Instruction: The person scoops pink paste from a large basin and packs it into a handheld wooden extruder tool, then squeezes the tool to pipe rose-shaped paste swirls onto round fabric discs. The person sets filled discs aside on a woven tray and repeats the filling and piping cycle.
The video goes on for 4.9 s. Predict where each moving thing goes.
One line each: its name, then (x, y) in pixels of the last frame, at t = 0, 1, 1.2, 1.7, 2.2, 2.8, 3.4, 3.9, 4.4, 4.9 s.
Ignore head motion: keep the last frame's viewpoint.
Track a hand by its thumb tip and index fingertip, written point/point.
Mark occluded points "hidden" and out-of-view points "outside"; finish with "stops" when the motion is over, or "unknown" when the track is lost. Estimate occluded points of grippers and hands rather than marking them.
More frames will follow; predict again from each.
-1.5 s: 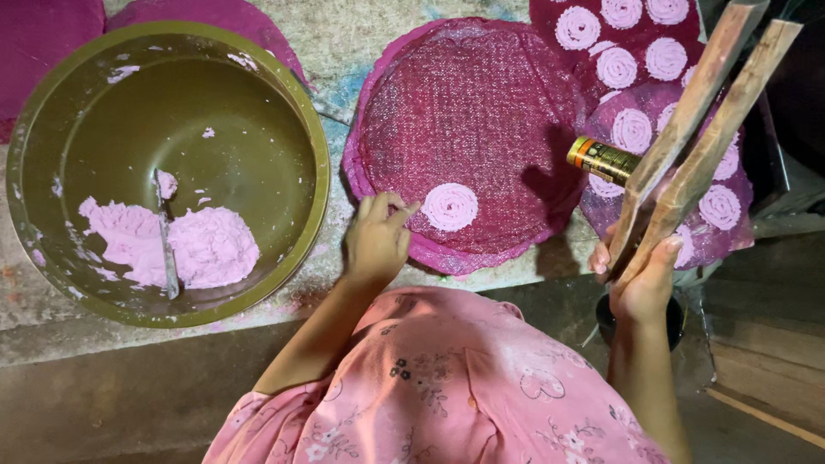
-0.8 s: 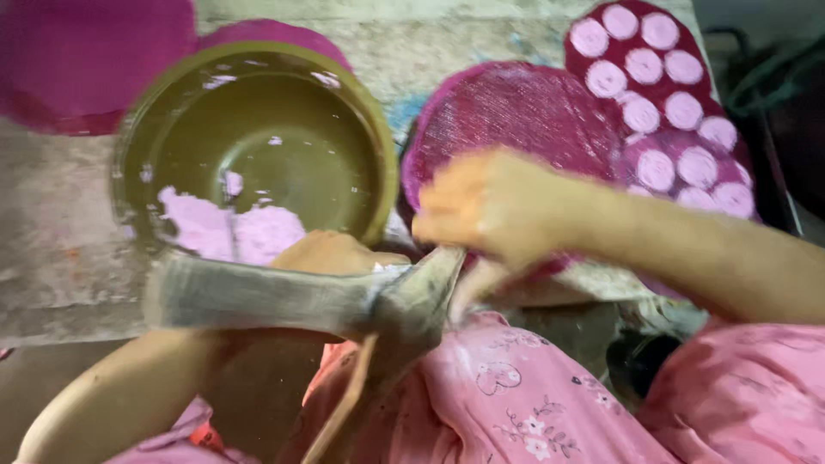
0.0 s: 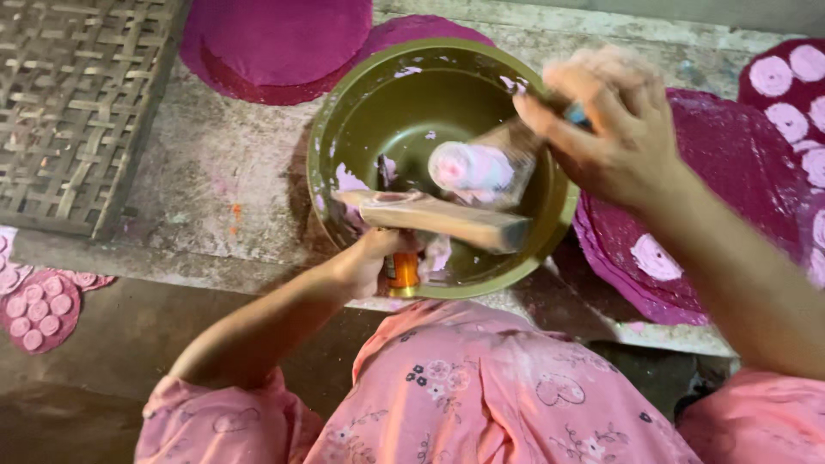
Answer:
wooden press handle with brass barrel: (402, 214) (291, 255) (305, 214) (334, 222) (327, 183) (392, 195) (385, 147) (419, 182) (407, 180) (373, 159)
wooden press handle with white plunger: (500, 161) (289, 169) (316, 136) (357, 151) (345, 111) (432, 148) (377, 55) (456, 119) (457, 131) (401, 72)
metal knife: (385, 178) hidden hidden (425, 262) (483, 245) (479, 209) (450, 169) (486, 185) (474, 195) (426, 155)
left hand: (411, 236)/(430, 224) (336, 233)/(332, 222) (334, 200)/(323, 181) (361, 213)/(353, 193) (353, 186)/(338, 164) (406, 206)/(402, 180) (388, 151)/(353, 103) (422, 178)/(405, 136) (420, 191)/(418, 166) (388, 151)/(376, 132)
right hand: (545, 135)/(546, 121) (427, 243)/(426, 224) (452, 221)/(453, 206) (448, 281)/(448, 279) (512, 259)/(493, 236) (494, 223)/(473, 198) (469, 199)/(459, 164) (499, 202)/(473, 194) (507, 213)/(493, 191) (461, 182)/(446, 143)

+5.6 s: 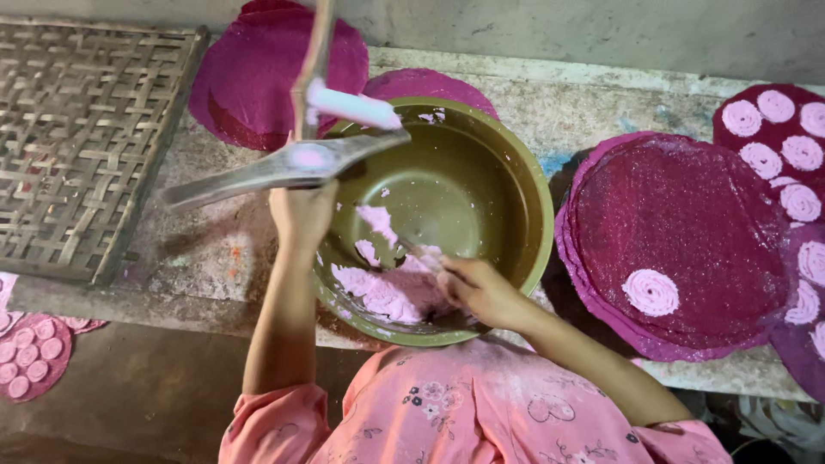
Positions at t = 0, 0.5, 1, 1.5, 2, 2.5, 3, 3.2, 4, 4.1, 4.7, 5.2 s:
wooden press handle with brass barrel: (307, 161) (481, 266) (669, 317) (763, 236) outside (733, 261) (735, 277) (705, 260) (704, 259) (713, 253) (715, 245) (701, 250)
wooden press handle with white plunger: (308, 93) (623, 200) (777, 357) outside outside (824, 261) (803, 248) (758, 237) (754, 235) (766, 228) (771, 224) (763, 239)
metal knife: (425, 258) (386, 272) stops
left hand: (333, 170)/(303, 142) (512, 301)/(516, 271) (676, 345)/(677, 311) (675, 226)/(679, 177) (608, 189)/(584, 159) (628, 229)/(594, 193) (673, 189)/(707, 162) (640, 174)/(661, 156) (626, 157)/(652, 153) (634, 155)/(660, 149) (642, 147)/(671, 143) (634, 233)/(640, 224)
right hand: (444, 285)/(439, 278) (665, 210)/(598, 155) (766, 370)/outside outside/(756, 281) outside/(812, 283) outside/(748, 297) outside/(766, 312) (813, 278)/(756, 310) (803, 275)/(779, 319) (814, 267)/(788, 310) (814, 265)/(795, 308) outside/(772, 295)

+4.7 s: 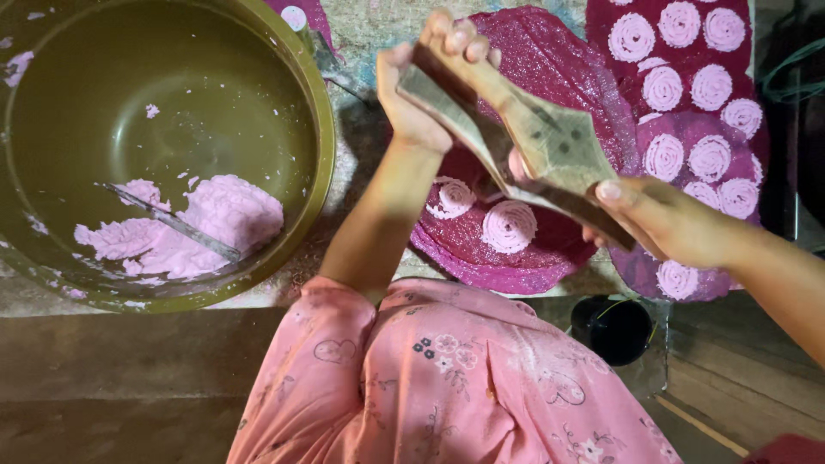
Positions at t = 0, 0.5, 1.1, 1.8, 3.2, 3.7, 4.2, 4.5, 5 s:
wooden press handle with brass barrel: (500, 174) (505, 173) (618, 138) (666, 235) (507, 226) (477, 188) (486, 188) (450, 179) (470, 155)
wooden press handle with white plunger: (557, 144) (566, 156) (715, 144) (710, 217) (566, 193) (522, 163) (531, 155) (492, 149) (513, 125)
small pink paste swirl: (450, 197) (452, 203) (424, 202) hidden hidden hidden hidden hidden hidden
left hand: (399, 43)/(435, 35) (447, 153)/(464, 138) (405, 208)/(418, 182) (585, 312)/(624, 276) (405, 93)/(470, 76) (379, 72)/(401, 83) (369, 63)/(398, 74) (330, 45)/(366, 60) (350, 20)/(388, 36)
right hand: (602, 188)/(590, 232) (619, 204)/(572, 219) (732, 214)/(600, 202) (645, 278)/(554, 315) (607, 219)/(554, 244) (568, 190)/(561, 235) (579, 183)/(571, 230) (541, 183)/(544, 227) (554, 158)/(558, 205)

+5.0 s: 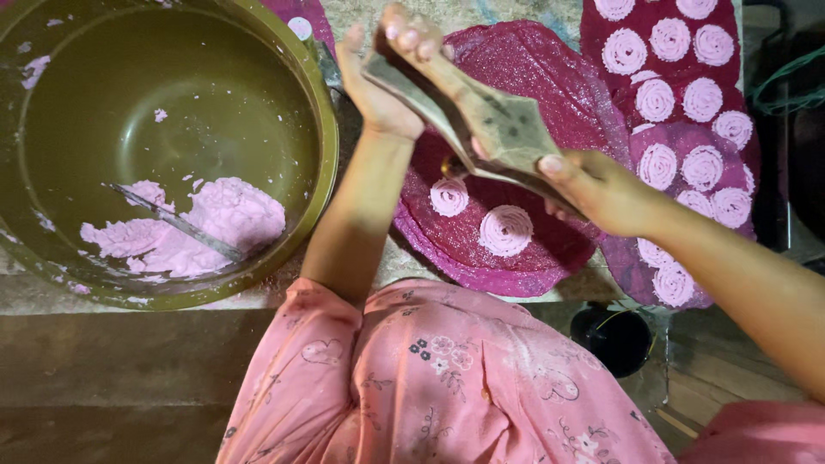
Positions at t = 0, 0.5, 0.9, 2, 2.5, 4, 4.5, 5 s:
wooden press handle with brass barrel: (467, 157) (498, 193) (462, 150) (519, 196) (650, 194) (506, 200) (469, 198) (466, 207)
wooden press handle with white plunger: (508, 129) (538, 160) (501, 122) (560, 185) (702, 204) (542, 182) (497, 176) (495, 180)
pink paste swirl: (449, 196) (449, 196) (449, 196) (458, 206) (468, 203) hidden hidden hidden
left hand: (353, 28)/(389, 43) (379, 64)/(413, 77) (345, 12)/(383, 32) (461, 200)/(474, 168) (472, 215)/(472, 151) (394, 139)/(410, 95) (351, 90)/(388, 116) (328, 91)/(374, 117)
right hand: (548, 161)/(553, 208) (585, 186)/(580, 241) (540, 155)/(542, 195) (608, 229)/(572, 254) (701, 264)/(636, 225) (591, 227)/(555, 263) (540, 197)/(545, 221) (544, 204)/(540, 222)

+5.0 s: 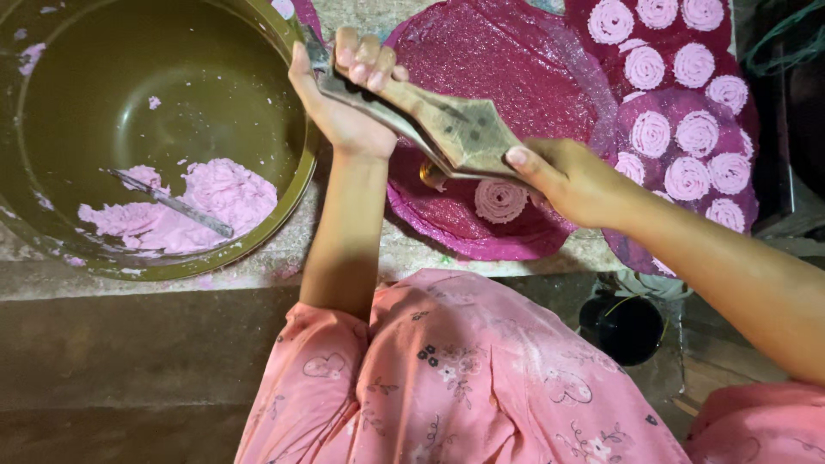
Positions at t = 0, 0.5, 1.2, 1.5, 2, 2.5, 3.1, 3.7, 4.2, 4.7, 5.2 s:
wooden press handle with brass barrel: (443, 161) (441, 161) (460, 176) (473, 129) (470, 145) (534, 122) (595, 133) (768, 287) (765, 239) (618, 197) (331, 185)
wooden press handle with white plunger: (470, 131) (468, 131) (486, 147) (499, 100) (500, 113) (574, 89) (631, 129) (807, 305) (819, 223) (667, 171) (412, 136)
pink paste swirl: hidden (437, 182) (437, 182) (437, 182) (437, 182) (437, 182) (444, 164) (416, 135) hidden hidden hidden
left hand: (300, 48)/(347, 71) (295, 40)/(340, 65) (326, 60)/(364, 83) (347, 15)/(384, 37) outside/(360, 24) (461, 116)/(490, 94) (446, 169)/(460, 153) (401, 117)/(416, 99) (396, 209)/(398, 165) (568, 374)/(608, 331) (217, 281)/(200, 269)
right hand: (520, 152)/(523, 179) (518, 152)/(516, 177) (534, 160)/(544, 198) (542, 119)/(548, 141) (555, 140)/(562, 181) (626, 124)/(622, 179) (663, 184)/(595, 196) (783, 358)/(697, 307) (757, 282)/(687, 314) (640, 251)/(558, 304) (418, 213)/(351, 276)

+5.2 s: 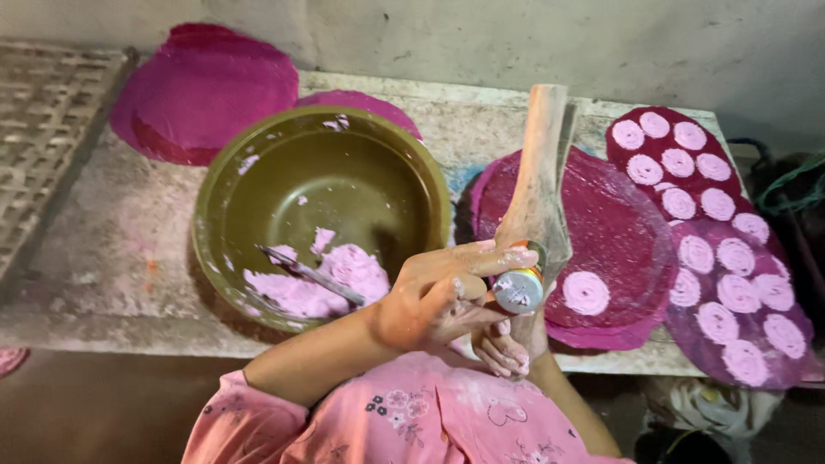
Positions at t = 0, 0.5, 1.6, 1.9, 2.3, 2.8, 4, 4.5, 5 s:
wooden press handle with brass barrel: (528, 247) (453, 203) (286, 298) (254, 212) (322, 238) (314, 237) (216, 239) stops
wooden press handle with white plunger: (559, 226) (494, 201) (327, 332) (384, 309) (359, 177) (377, 202) (214, 171) (216, 174) (222, 176)
metal knife: (316, 276) (316, 276) (316, 276) (316, 276) (316, 276) hidden (300, 265) (331, 267) (350, 262)
left hand: (483, 296)/(500, 278) (414, 264)/(408, 223) (299, 304)/(330, 282) (271, 255)/(297, 239) (325, 280)/(345, 271) (318, 271)/(336, 251) (245, 221)/(229, 196) (245, 219)/(216, 193) (247, 219)/(215, 188)
right hand: (554, 285)/(505, 331) (487, 259)/(446, 301) (358, 313)/(388, 310) (420, 283)/(432, 265) (403, 199)/(379, 167) (406, 217)/(348, 209) (310, 266)/(303, 251) (342, 252)/(336, 251) (349, 249)/(362, 257)

